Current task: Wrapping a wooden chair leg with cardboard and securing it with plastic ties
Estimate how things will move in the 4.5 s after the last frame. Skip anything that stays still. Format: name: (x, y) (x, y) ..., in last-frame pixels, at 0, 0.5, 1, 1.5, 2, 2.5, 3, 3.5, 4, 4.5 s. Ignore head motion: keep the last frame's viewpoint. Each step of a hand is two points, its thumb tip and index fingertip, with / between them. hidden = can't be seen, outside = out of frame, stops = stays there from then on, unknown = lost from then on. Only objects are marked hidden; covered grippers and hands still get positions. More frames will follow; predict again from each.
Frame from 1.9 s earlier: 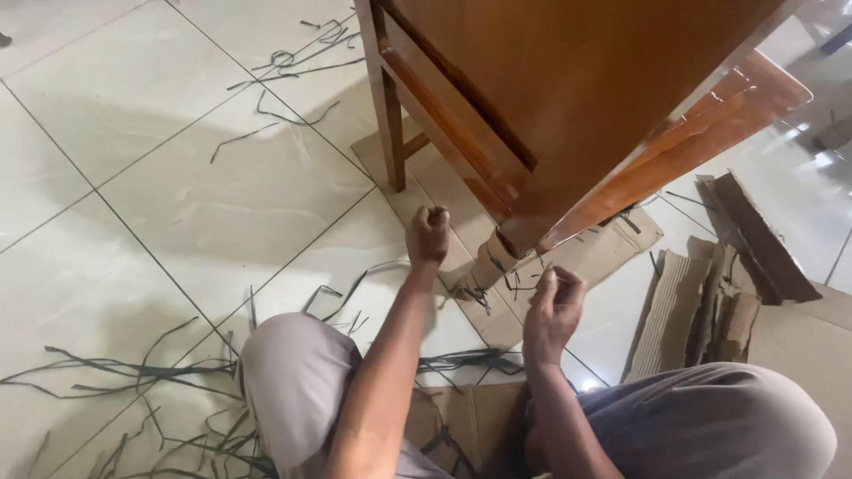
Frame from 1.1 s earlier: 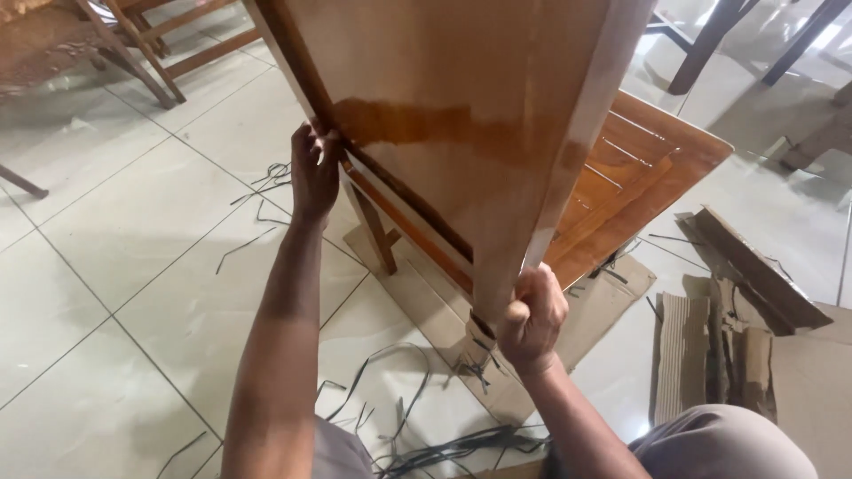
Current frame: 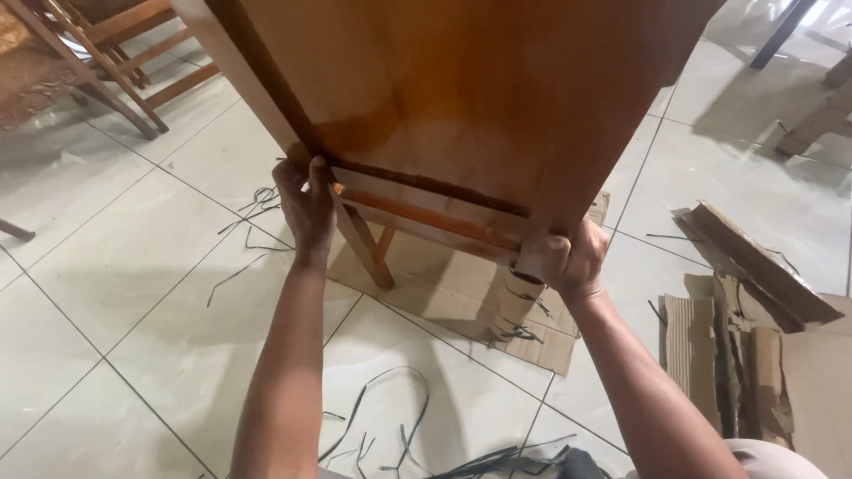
varnished wooden chair: (446, 133) (458, 127) (490, 139) (499, 171) (521, 196) (538, 213) (546, 200) (537, 206) (536, 214) (504, 208)
left hand: (318, 155)/(303, 159) (315, 157)/(331, 162) (345, 197)/(359, 201) (428, 318)/(415, 320) (490, 395)/(465, 374) (596, 451)/(553, 365) (389, 262)/(319, 257) (387, 288)/(379, 264) (403, 283)/(409, 281) (511, 343)/(513, 349)
right hand: (557, 249)/(556, 233) (565, 260)/(547, 248) (639, 227)/(614, 197) (706, 185)/(667, 187) (640, 236)/(635, 209) (619, 228)/(626, 209) (621, 268)/(617, 252) (615, 287)/(604, 275) (594, 273)/(576, 270) (657, 374)/(659, 375)

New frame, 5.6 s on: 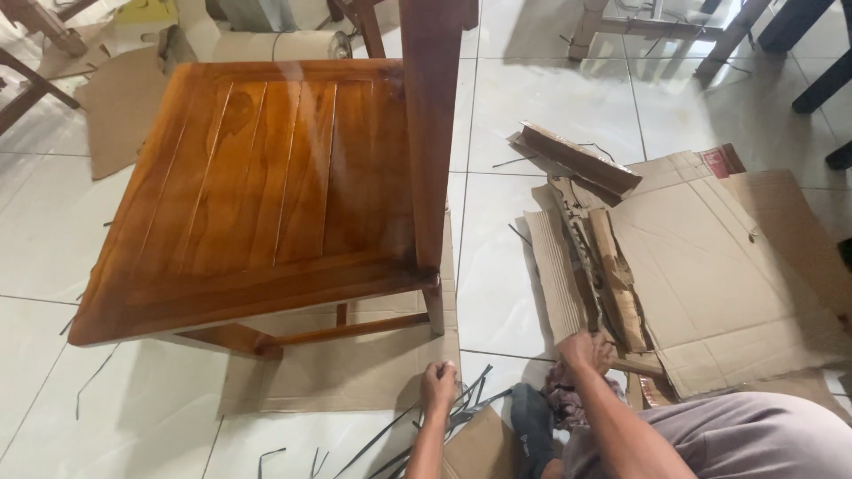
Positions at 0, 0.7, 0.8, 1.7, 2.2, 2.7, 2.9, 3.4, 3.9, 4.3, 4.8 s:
corrugated cardboard strip: (559, 279) (433, 372) (359, 461) outside (318, 384) (310, 388) (336, 375) (370, 331) (376, 337) (373, 337) (388, 333)
left hand: (449, 365)/(454, 370) (483, 350)/(450, 305) (498, 348)/(450, 303) (460, 354)/(439, 336) (417, 326)/(393, 306) (411, 325)/(400, 291) (441, 334)/(399, 299) (448, 299)/(422, 283) (447, 320)/(427, 298) (436, 329)/(406, 293) (419, 345)/(407, 323)
right hand: (571, 351)/(572, 346) (526, 300)/(517, 291) (522, 306)/(511, 302) (492, 312)/(481, 308) (430, 332)/(435, 278) (408, 325)/(413, 300) (415, 330)/(418, 304) (415, 320)/(428, 297) (413, 332)/(422, 310) (413, 340)/(423, 312) (418, 333)/(431, 309)

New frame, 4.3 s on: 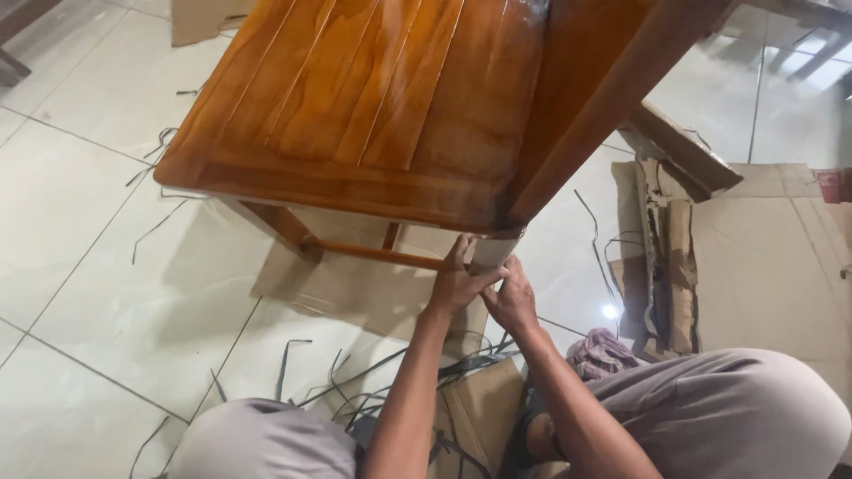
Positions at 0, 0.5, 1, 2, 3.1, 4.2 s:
black plastic tie: hidden hidden hidden (463, 336) (420, 345) (419, 332)
left hand: (511, 276)/(485, 235) (488, 286)/(477, 265) (446, 306)/(444, 306) (440, 339)/(439, 344) (354, 351)/(354, 347) (401, 345)/(405, 347)
right hand: (480, 282)/(495, 257) (483, 277)/(503, 257) (469, 288)/(516, 252) (501, 315)/(505, 321) (430, 415)/(438, 402) (451, 353)/(456, 350)

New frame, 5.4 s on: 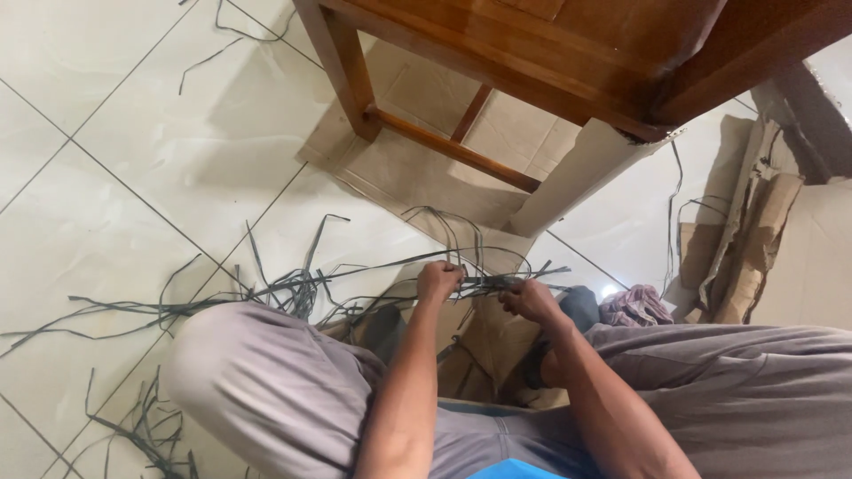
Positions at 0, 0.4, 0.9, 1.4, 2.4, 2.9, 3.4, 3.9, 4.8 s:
corrugated cardboard strip: (579, 176) (579, 176) (579, 176) (579, 176) (600, 174) (599, 179) (594, 179) (605, 178) (610, 174)
black plastic tie: (473, 259) (471, 255) (477, 247) (567, 231) (601, 190) (581, 185) (560, 179) (545, 198) (601, 195)
left hand: (461, 275)/(460, 273) (453, 281)/(453, 279) (444, 284)/(444, 286) (515, 224)/(507, 198) (569, 166)/(584, 164) (574, 220)/(576, 185) (581, 155)/(569, 147) (567, 185)/(572, 193) (585, 191)/(586, 201)
right hand: (500, 297)/(503, 308) (484, 278)/(483, 259) (505, 234)/(508, 226) (632, 233)/(641, 231) (572, 182)/(600, 156) (570, 172)/(590, 166) (570, 175)/(593, 163) (572, 182)/(593, 173) (616, 205)/(617, 191)

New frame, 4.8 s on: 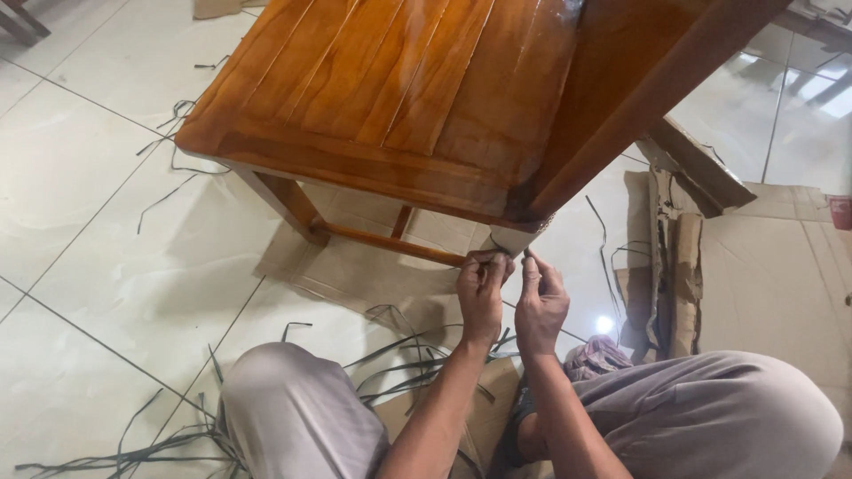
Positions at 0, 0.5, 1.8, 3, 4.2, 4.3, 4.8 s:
black plastic tie: (514, 255) (506, 260) (499, 265) (500, 262) (503, 259) stops
left hand: (500, 255)/(504, 263) (505, 265)/(509, 268) (505, 271)/(505, 271) (504, 288)/(507, 284) (466, 241)/(499, 253) (465, 247)/(502, 261) (504, 276)/(511, 263)
right hand: (528, 262)/(527, 250) (507, 278)/(505, 275) (530, 278)/(520, 275) (505, 271)/(503, 279) (510, 269)/(506, 269) (516, 271)/(511, 272) (510, 276)/(509, 271)

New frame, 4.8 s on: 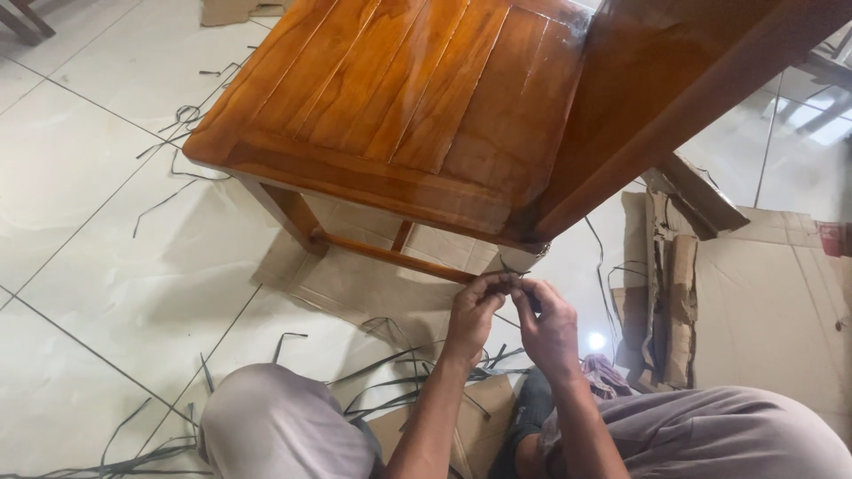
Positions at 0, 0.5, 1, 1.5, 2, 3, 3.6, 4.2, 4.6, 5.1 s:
black plastic tie: (514, 274) (515, 282) (519, 273) (522, 273) (521, 270) (520, 266) (518, 272) (535, 279) (537, 280) (537, 267)
left hand: (508, 292)/(516, 279) (506, 290)/(504, 289) (490, 271)/(493, 269) (492, 272)/(496, 277) (498, 264)/(503, 283) (497, 277)/(509, 296) (511, 288)/(523, 297) (519, 272)/(531, 270) (504, 263)/(531, 261) (507, 261)/(524, 261)
right hand: (515, 292)/(513, 286) (520, 297)/(527, 282) (538, 282)/(541, 285) (587, 257)/(568, 268) (550, 224)/(559, 242) (551, 243)/(551, 242) (526, 282)/(523, 271) (523, 280)/(521, 270) (526, 278)/(528, 271) (529, 274)/(534, 268)

